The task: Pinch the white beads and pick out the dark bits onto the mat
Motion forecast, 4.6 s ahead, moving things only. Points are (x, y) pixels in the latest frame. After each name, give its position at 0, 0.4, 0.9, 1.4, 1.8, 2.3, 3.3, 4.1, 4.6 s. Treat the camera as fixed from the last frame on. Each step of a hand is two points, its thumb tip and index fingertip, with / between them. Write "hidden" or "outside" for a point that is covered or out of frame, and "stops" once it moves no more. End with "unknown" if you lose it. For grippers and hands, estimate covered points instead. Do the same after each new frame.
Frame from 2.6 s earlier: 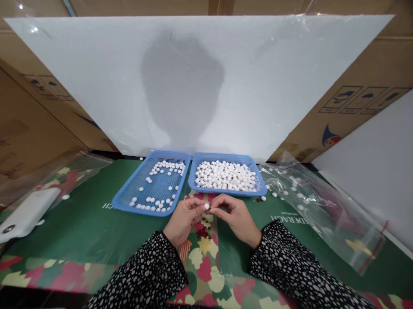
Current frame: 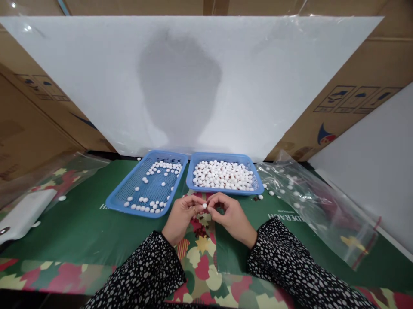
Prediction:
white bead: hidden hidden hidden hidden (188, 199) (200, 200) (202, 204) hidden hidden
left hand: (206, 205)/(206, 205) (206, 205)/(206, 205) (206, 205)/(207, 206) (201, 197)/(197, 198) (196, 198)/(192, 195) (202, 199)/(200, 196) (206, 203)/(203, 204) (158, 198)/(160, 192) (155, 217)/(150, 202)
right hand: (210, 209)/(209, 210) (210, 208)/(209, 209) (209, 208)/(209, 209) (206, 202)/(203, 199) (205, 199)/(202, 200) (208, 210)/(206, 213) (207, 207)/(203, 204) (205, 178)/(206, 178) (214, 186)/(209, 181)

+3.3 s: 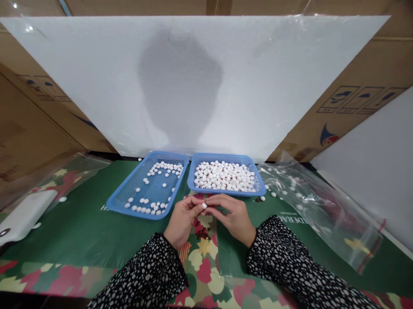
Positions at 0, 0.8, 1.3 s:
left hand: (208, 204)/(205, 206) (159, 199)/(161, 193) (157, 218)/(151, 203)
right hand: (209, 209)/(205, 205) (207, 180)/(208, 180) (216, 187)/(211, 182)

